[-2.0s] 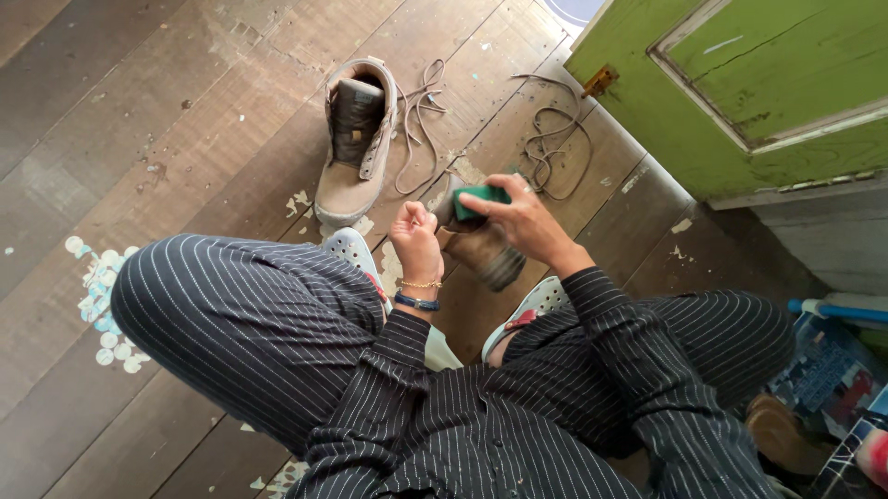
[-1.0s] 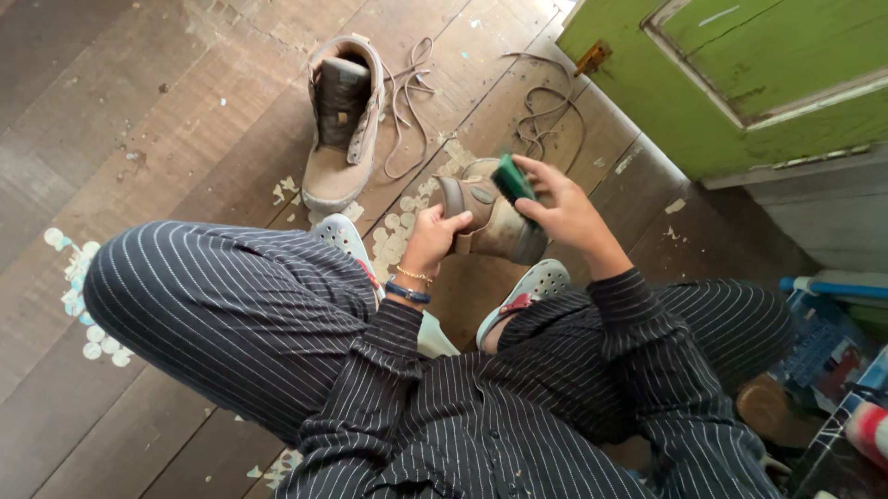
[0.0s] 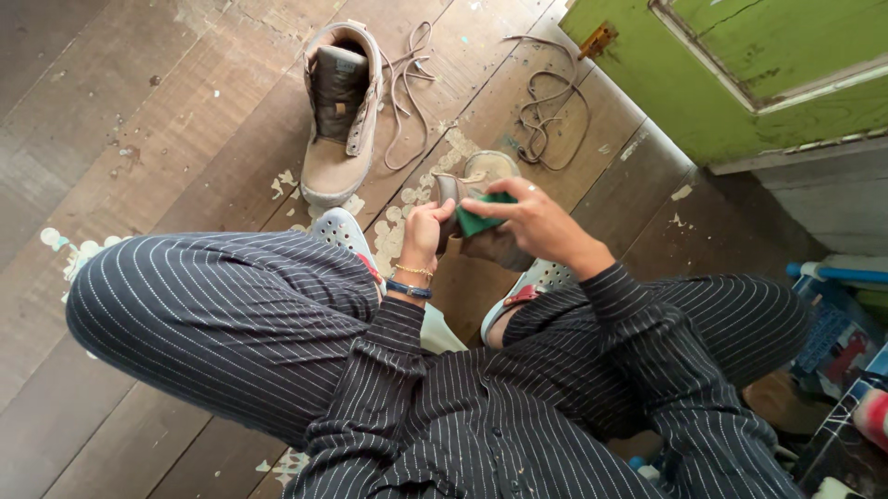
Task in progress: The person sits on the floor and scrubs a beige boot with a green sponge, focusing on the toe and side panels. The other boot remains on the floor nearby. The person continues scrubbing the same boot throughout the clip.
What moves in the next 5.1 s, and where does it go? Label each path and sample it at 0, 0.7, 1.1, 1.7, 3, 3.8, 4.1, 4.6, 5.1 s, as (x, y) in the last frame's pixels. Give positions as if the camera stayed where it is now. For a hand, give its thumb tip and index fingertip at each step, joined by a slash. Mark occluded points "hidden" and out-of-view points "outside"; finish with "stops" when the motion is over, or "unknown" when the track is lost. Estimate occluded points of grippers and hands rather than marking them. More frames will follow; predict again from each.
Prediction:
green scrubbing brush: (483, 213) (486, 213) (486, 206) (482, 214) (474, 225) (479, 208) (490, 197) (505, 175) (498, 187)
right hand: (510, 226)/(464, 206) (508, 225)/(463, 211) (516, 217)/(470, 197) (507, 230)/(463, 210) (503, 236)/(456, 225) (500, 225)/(460, 206) (498, 222)/(472, 190) (507, 205)/(485, 174) (511, 206)/(482, 187)

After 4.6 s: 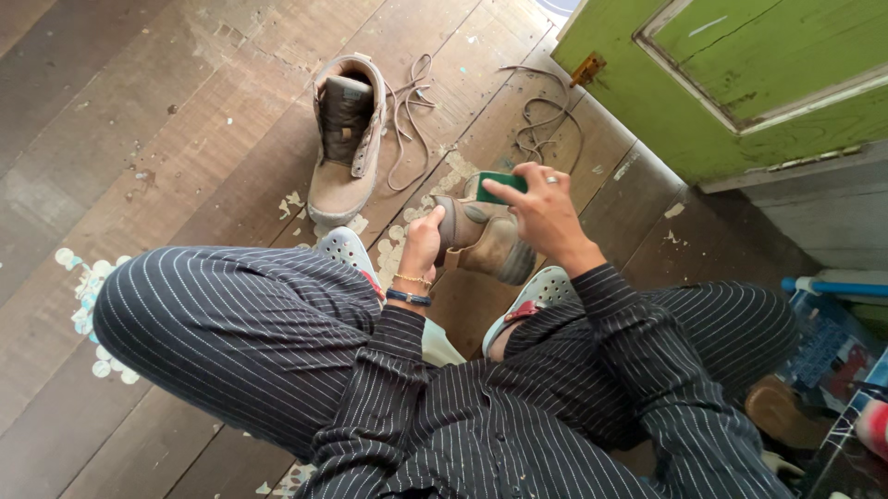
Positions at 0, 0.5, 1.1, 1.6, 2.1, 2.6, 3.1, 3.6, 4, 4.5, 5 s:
green scrubbing brush: (501, 189) (495, 200) (490, 204) (482, 226) (480, 232) (516, 194) (514, 189) (482, 217) (479, 232) (498, 200) (496, 192)
right hand: (503, 217)/(482, 187) (508, 218)/(479, 199) (503, 222)/(474, 203) (501, 245)/(462, 226) (502, 251)/(461, 229) (533, 212)/(493, 191) (526, 205)/(488, 187) (503, 231)/(462, 215) (498, 250)/(459, 226) (510, 223)/(480, 191) (501, 218)/(474, 186)

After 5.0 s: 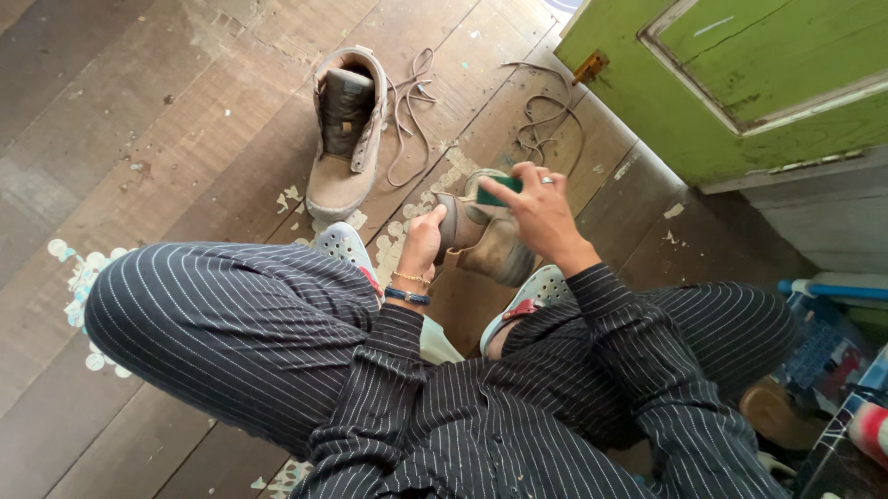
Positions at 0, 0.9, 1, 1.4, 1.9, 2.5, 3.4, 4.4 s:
beige boot: (486, 229) (486, 228) (486, 229) (488, 229) (483, 231) (486, 228) (486, 225) (465, 206)
green scrubbing brush: (498, 190) (479, 231) (474, 239) (509, 191) (485, 211) (480, 231) (520, 193) (477, 251)
right hand: (503, 216)/(476, 184) (492, 254)/(463, 227) (492, 260)/(458, 240) (518, 216)/(493, 186) (505, 228)/(471, 210) (499, 246)/(462, 230) (539, 216)/(509, 177) (505, 262)/(465, 234)

